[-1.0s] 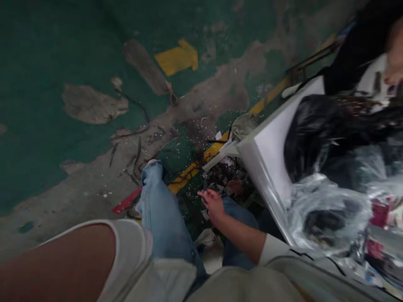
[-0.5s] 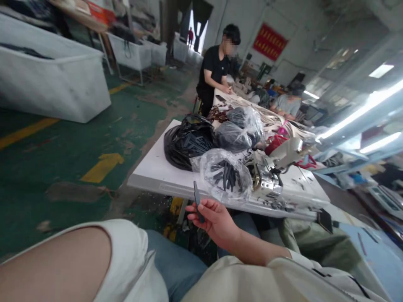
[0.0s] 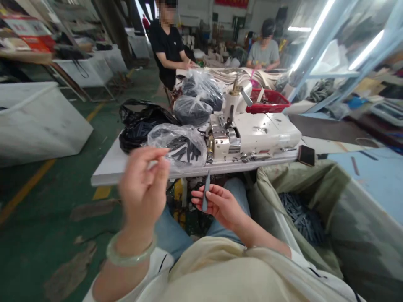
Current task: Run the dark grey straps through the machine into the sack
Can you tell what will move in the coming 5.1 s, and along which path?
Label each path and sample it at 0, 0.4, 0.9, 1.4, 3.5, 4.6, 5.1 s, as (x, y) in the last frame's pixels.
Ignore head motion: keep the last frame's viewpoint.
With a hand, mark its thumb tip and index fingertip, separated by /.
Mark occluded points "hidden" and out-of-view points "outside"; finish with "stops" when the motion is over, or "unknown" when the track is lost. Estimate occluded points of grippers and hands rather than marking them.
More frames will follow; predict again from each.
dark grey strap: (206, 191) (221, 187) (237, 165) (230, 169) hidden hidden hidden
clear plastic bag: (178, 146) (178, 146) (178, 146) (178, 146) (176, 145) (165, 147) (175, 154)
bunch of dark grey straps: (184, 151) (184, 151) (184, 151) (184, 151) (184, 151) (171, 150) (174, 150)
left hand: (172, 163)/(172, 154) (225, 170)/(224, 175) (239, 149)/(236, 154) (230, 155)/(230, 159) (185, 152)/(184, 149) (147, 138)/(150, 131) (153, 133)/(154, 137)
right hand: (206, 193)/(202, 191) (222, 189)/(211, 190) (242, 166)/(229, 169) (231, 172)/(231, 177) (277, 193)/(278, 194) (180, 142)/(177, 135) unknown

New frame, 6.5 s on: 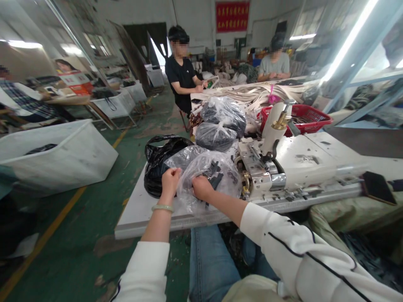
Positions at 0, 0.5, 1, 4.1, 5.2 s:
clear plastic bag: (207, 179) (198, 179) (197, 178) (197, 179) (192, 176)
bunch of dark grey straps: (211, 178) (204, 186) (208, 188) (203, 177) (204, 185)
dark grey strap: hidden hidden hidden (220, 199) (238, 208)
left hand: (179, 169)/(179, 173) (159, 177)/(159, 176) (201, 186)/(197, 186) (200, 157)/(203, 158) (211, 174)/(210, 175)
right hand: (193, 189)/(192, 185) (207, 176)/(208, 172) (216, 191)/(213, 192) (217, 189)/(215, 194) unknown

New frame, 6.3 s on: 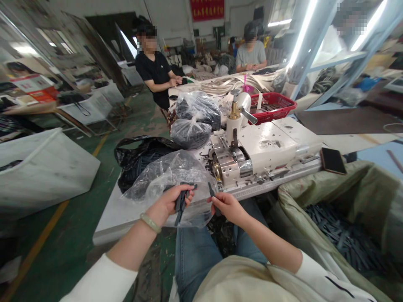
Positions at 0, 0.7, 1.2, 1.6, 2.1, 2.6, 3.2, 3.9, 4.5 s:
bunch of dark grey straps: (181, 201) (188, 231) (191, 220) (189, 219) (189, 220) (190, 219) (189, 219) (194, 217) (197, 214)
dark grey strap: (212, 196) (221, 206) (221, 208) (242, 199) (246, 177) (243, 189) (236, 164) hidden hidden
left hand: (194, 189)/(192, 187) (198, 220)/(202, 217) (206, 213)/(202, 212) (203, 213)/(199, 213) (203, 212)/(199, 211) (203, 212)/(199, 212) (203, 210)/(199, 210) (206, 209)/(204, 213) (215, 213)/(212, 225)
right hand: (210, 199)/(207, 205) (222, 207)/(213, 207) (222, 208)/(215, 211) (240, 201)/(248, 209) (244, 182)/(251, 190) (242, 182)/(248, 196) (236, 161)/(238, 171) (332, 190)/(322, 194) (208, 210)/(210, 215)

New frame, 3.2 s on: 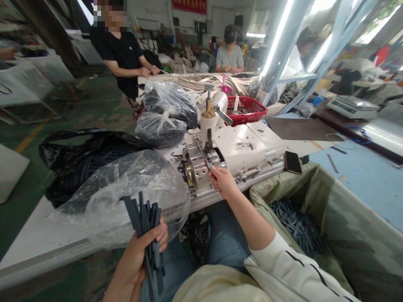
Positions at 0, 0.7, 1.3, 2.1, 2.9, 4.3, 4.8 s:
bunch of dark grey straps: (149, 237) (155, 235) (161, 230) (142, 236) (139, 233) (147, 229) (174, 234)
dark grey strap: hidden hidden hidden (177, 216) (174, 224) (276, 174) hidden
left hand: (168, 224)/(164, 224) (172, 223)/(169, 227) (182, 227)/(178, 241) (161, 225)/(161, 220) (159, 225)/(160, 219) (166, 219)/(169, 216) (191, 229)/(192, 227)
right hand: (210, 164)/(212, 175) (293, 190)/(285, 194) (175, 223)/(177, 229) (195, 201)/(197, 208) (182, 236)/(178, 223) (276, 181)/(269, 186) (198, 196)/(192, 189)

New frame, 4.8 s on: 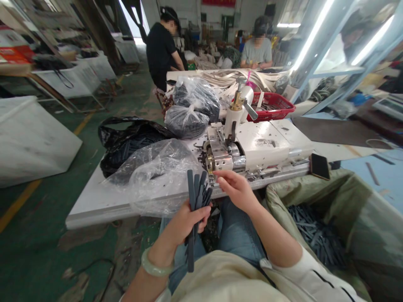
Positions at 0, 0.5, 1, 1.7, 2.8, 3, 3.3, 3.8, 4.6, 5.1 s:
bunch of dark grey straps: (196, 210) (190, 214) (173, 201) (169, 198) (166, 198) (173, 197) (172, 197) (174, 195) (206, 208) (200, 207)
dark grey strap: hidden (208, 171) (202, 186) (198, 191) (203, 196) (197, 195) (227, 168) (232, 156) hidden hidden
left hand: (211, 208)/(211, 207) (205, 209)/(203, 208) (191, 193)/(185, 191) (187, 194)/(180, 191) (187, 194)/(178, 191) (193, 194)/(185, 192) (192, 193)/(186, 192) (193, 192)/(186, 191) (220, 204)/(217, 203) (215, 209)/(209, 206)
right hand: (220, 180)/(214, 174) (214, 159)/(212, 165) (215, 179)/(213, 183) (215, 191)/(211, 192) (209, 205)/(207, 188) (203, 205)/(200, 200) (227, 168)/(228, 182) (232, 157)/(235, 165) (252, 191)/(249, 189) (204, 200)/(211, 202)

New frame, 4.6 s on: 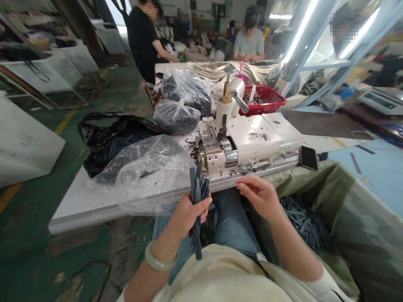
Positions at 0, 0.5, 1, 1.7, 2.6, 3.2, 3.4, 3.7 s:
bunch of dark grey straps: (198, 204) (192, 204) (182, 202) (179, 199) (180, 197) (190, 221) (191, 216) (180, 201)
dark grey strap: hidden hidden (234, 190) (224, 157) (294, 178) hidden hidden hidden
dark grey strap: hidden hidden hidden hidden hidden hidden (195, 186) (211, 181)
left hand: (212, 199)/(209, 198) (207, 204)/(201, 201) (197, 198)/(195, 197) (192, 195)/(191, 195) (194, 194)/(192, 194) (207, 207)/(201, 212) (206, 206)/(201, 206) (197, 198)/(194, 196)
right hand: (244, 185)/(242, 183) (196, 196)/(203, 198) (233, 179)/(228, 187) (221, 160)/(223, 167) (291, 181)/(288, 187) (193, 197)/(187, 196) (199, 192)/(196, 195) (218, 187)/(219, 186)

